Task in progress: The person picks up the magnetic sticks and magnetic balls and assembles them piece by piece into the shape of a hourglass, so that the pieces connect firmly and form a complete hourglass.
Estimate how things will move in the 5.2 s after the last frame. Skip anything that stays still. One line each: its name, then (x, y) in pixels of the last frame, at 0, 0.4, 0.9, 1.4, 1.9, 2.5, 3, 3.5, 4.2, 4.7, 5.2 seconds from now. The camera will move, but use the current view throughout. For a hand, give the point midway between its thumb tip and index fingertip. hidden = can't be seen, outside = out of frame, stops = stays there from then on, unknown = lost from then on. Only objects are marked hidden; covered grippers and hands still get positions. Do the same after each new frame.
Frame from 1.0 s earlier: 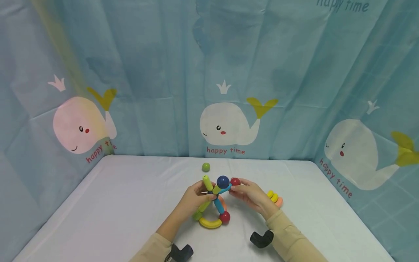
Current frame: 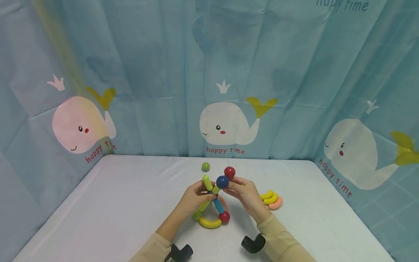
blue magnetic stick with red ball: (228, 175) (226, 173) (223, 173) (222, 173) stops
yellow curved magnetic stick: (268, 195) (268, 195) (268, 195) (268, 195) (268, 195) (268, 195) (268, 195) (268, 195) (263, 196) (261, 198) (250, 185)
right hand: (220, 181) (219, 181) (217, 181) (218, 180) (218, 179) (217, 180) (254, 176) (269, 191) (260, 192) (255, 196) (245, 180)

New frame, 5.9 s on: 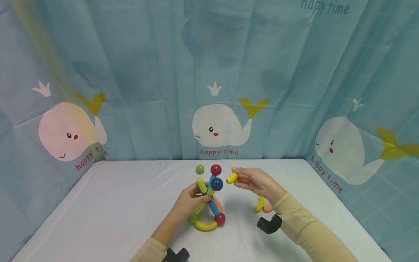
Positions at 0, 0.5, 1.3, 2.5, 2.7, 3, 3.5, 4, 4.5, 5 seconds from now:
yellow curved magnetic stick: (234, 176) (230, 177) (228, 178) stops
right hand: (229, 171) (225, 172) (223, 173) (223, 173) (223, 173) (222, 174) (221, 174) stops

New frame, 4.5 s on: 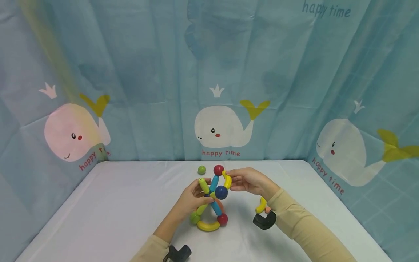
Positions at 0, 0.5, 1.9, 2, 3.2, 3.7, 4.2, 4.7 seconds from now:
left hand: (209, 189) (209, 190) (209, 190) (209, 190) (208, 190) (202, 184) (194, 178) (184, 167)
right hand: (222, 176) (221, 177) (221, 177) (223, 176) (218, 196) (212, 198) (209, 197) (208, 196)

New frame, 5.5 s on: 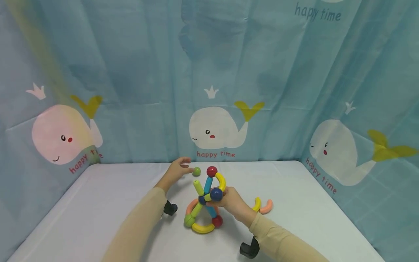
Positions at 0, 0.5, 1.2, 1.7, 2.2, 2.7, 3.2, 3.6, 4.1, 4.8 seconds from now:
green magnetic ball: (196, 172) (196, 172) (196, 173) (184, 174) (187, 172) (191, 175) stops
left hand: (188, 165) (191, 169) (194, 174) (182, 174) (183, 173) (187, 176) (189, 176) (190, 177) (191, 180) (194, 187)

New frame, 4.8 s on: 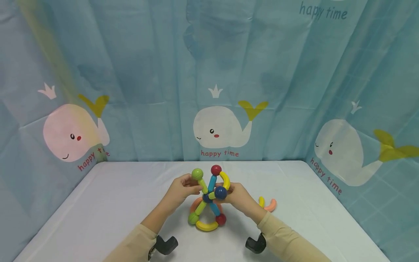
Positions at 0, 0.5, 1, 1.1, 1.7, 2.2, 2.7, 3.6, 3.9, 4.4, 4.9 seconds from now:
left hand: (198, 185) (199, 186) (203, 192) (204, 193) (206, 193) stops
right hand: (209, 196) (209, 196) (211, 193) (212, 192) (233, 185) (223, 181) (224, 181) (220, 177) (219, 176) (219, 175) (240, 177)

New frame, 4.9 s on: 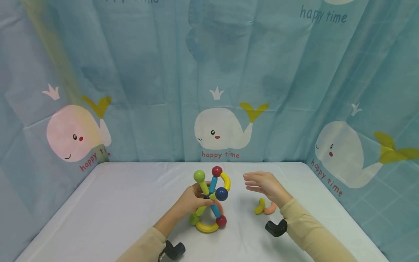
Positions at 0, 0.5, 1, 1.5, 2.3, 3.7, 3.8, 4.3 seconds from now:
yellow curved magnetic stick: (261, 207) (261, 207) (259, 207) (254, 206) (240, 197) (209, 204) (209, 204) (206, 204)
right hand: (241, 177) (261, 194) (256, 206) (253, 209) (239, 201) (205, 209) (205, 209) (203, 206)

